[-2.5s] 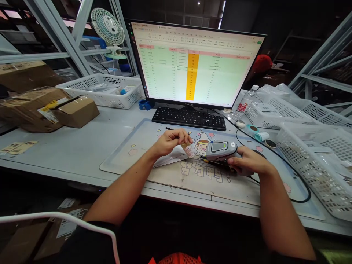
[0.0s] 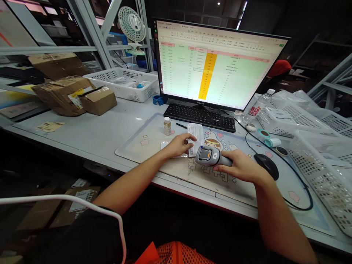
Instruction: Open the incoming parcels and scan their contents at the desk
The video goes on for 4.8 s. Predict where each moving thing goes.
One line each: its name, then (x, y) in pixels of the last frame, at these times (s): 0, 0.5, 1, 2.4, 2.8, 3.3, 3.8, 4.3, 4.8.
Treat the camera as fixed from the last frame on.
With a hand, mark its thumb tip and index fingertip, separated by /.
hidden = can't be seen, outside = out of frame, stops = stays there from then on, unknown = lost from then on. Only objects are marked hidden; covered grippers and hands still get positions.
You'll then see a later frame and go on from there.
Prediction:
grey barcode scanner: (212, 157) (215, 150) (223, 144) (229, 149) stops
flat white sachet: (195, 139) (194, 138) (183, 150) (183, 151) (182, 150) (187, 151) (187, 151) (181, 152) (182, 152)
left hand: (192, 144)/(196, 142) (191, 146)/(196, 138) (179, 142)/(184, 142) (184, 141)/(186, 137) (186, 142)/(186, 139) (222, 129)/(225, 122) (224, 122)/(227, 119) (188, 143)/(189, 136) (188, 143)/(189, 137)
right hand: (212, 168)/(217, 166) (214, 161)/(218, 159) (222, 151)/(228, 145) (262, 162)/(262, 156) stops

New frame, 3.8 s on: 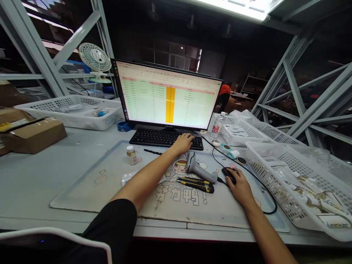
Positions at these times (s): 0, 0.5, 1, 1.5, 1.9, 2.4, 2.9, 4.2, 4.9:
grey barcode scanner: (199, 169) (199, 169) (199, 169) (193, 168) (186, 168) (187, 173) stops
flat white sachet: (129, 178) (150, 183) (151, 183) (150, 182) (150, 181) (150, 183) (151, 183) (161, 174) hidden
small bottle with white cap: (131, 155) (131, 155) (131, 155) (131, 155) (131, 155) (131, 155) (131, 155) (131, 155) (146, 154)
left hand: (192, 143)/(194, 140) (156, 171)/(158, 163) (157, 171)/(158, 164) (156, 170)/(158, 162) (156, 170)/(158, 162) (153, 170)/(149, 167) (152, 169)/(150, 170) (161, 166)/(159, 167) (150, 159)/(150, 155)
right hand: (228, 176)/(227, 169) (229, 176)/(229, 169) (229, 177)/(229, 170) (200, 173)/(200, 161) (190, 172)/(193, 160) (228, 178)/(228, 167) (228, 178)/(230, 169) (158, 177)/(166, 180) (191, 148)/(195, 141)

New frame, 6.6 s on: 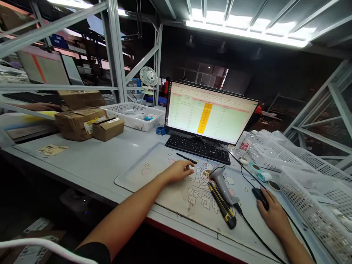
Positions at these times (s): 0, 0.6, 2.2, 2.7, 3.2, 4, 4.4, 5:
grey barcode scanner: (222, 183) (222, 183) hidden hidden hidden (223, 183) (227, 180) (231, 172)
black computer mouse: (261, 198) (260, 200) hidden hidden hidden (267, 206) stops
brown Sbeauty cardboard box: hidden hidden outside outside outside (177, 184) (179, 185) (162, 181)
left hand: (194, 171)/(194, 168) (194, 173)/(195, 169) (15, 261)/outside outside outside (154, 192)/(169, 190) (153, 191)/(173, 194) (146, 194)/(147, 172)
right hand: (259, 199)/(261, 187) (258, 201)/(260, 189) (112, 221)/(122, 191) unknown

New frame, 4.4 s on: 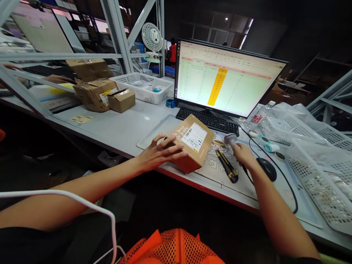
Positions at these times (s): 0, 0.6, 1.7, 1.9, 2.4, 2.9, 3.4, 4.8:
grey barcode scanner: (234, 144) (242, 136) (241, 158) stops
black and yellow utility knife: (227, 166) (227, 166) (227, 166) (227, 166) (222, 156) (210, 130) (212, 134) (197, 146)
brown Sbeauty cardboard box: (191, 143) (177, 140) (171, 133) (172, 134) (172, 134) (172, 136) (171, 136) (166, 137)
left hand: (168, 151)/(185, 153) (163, 153)/(163, 134) (161, 142)/(157, 132) (161, 142)/(156, 132) (160, 143)/(158, 133) (160, 145)/(158, 132) (161, 146)/(156, 133) (166, 145)/(173, 121)
right hand: (232, 145)/(231, 149) (242, 142)/(242, 150) (224, 129)/(225, 129) (223, 129)/(222, 126) (219, 158)/(221, 153) (208, 133)/(204, 126) (207, 138)/(203, 132) (190, 139)/(188, 125)

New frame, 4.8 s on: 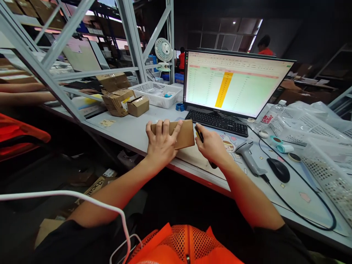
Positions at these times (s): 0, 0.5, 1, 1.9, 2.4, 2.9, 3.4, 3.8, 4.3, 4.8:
black and yellow utility knife: (203, 143) (201, 150) (196, 150) (194, 130) (212, 133) (219, 151) (214, 148) stops
brown Sbeauty cardboard box: (176, 135) (176, 137) (172, 136) (177, 132) (173, 130) (179, 134) (179, 135) (184, 132) (182, 134) (178, 138)
left hand: (176, 143)/(181, 121) (174, 145)/(181, 123) (171, 145)/(173, 123) (173, 148)/(164, 115) (165, 146)/(150, 117) (167, 136)/(161, 118) (184, 139)/(180, 130) (186, 135)/(180, 131) (174, 135)/(173, 141) (182, 126)/(183, 123)
right hand: (197, 138)/(195, 125) (197, 143)/(195, 134) (195, 152)/(192, 143) (199, 134)/(184, 124) (218, 135)/(207, 128) (216, 150)/(214, 144) (183, 126)/(185, 123) (188, 110)/(193, 118) (189, 114)/(193, 124) (189, 114)/(192, 122)

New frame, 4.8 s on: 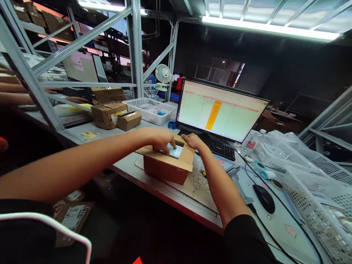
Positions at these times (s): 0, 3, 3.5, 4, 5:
grey barcode scanner: (238, 182) (241, 182) (233, 175) (220, 171) (238, 171)
pale blue and pink product box: (175, 151) (170, 151) (178, 163) (185, 180) hidden
left hand: (173, 147)/(174, 144) (164, 165)/(154, 150) (168, 171)/(163, 154) (177, 198)/(173, 175) unknown
right hand: (181, 135)/(183, 142) (247, 183)/(249, 176) (233, 182)/(236, 179) (229, 175)/(231, 182) (235, 171)/(240, 165)

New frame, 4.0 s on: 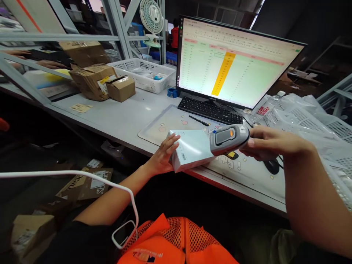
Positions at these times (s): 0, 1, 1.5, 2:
grey barcode scanner: (232, 139) (245, 139) (252, 146) (252, 146)
right hand: (243, 142)/(242, 149) (242, 139)/(249, 133) unknown

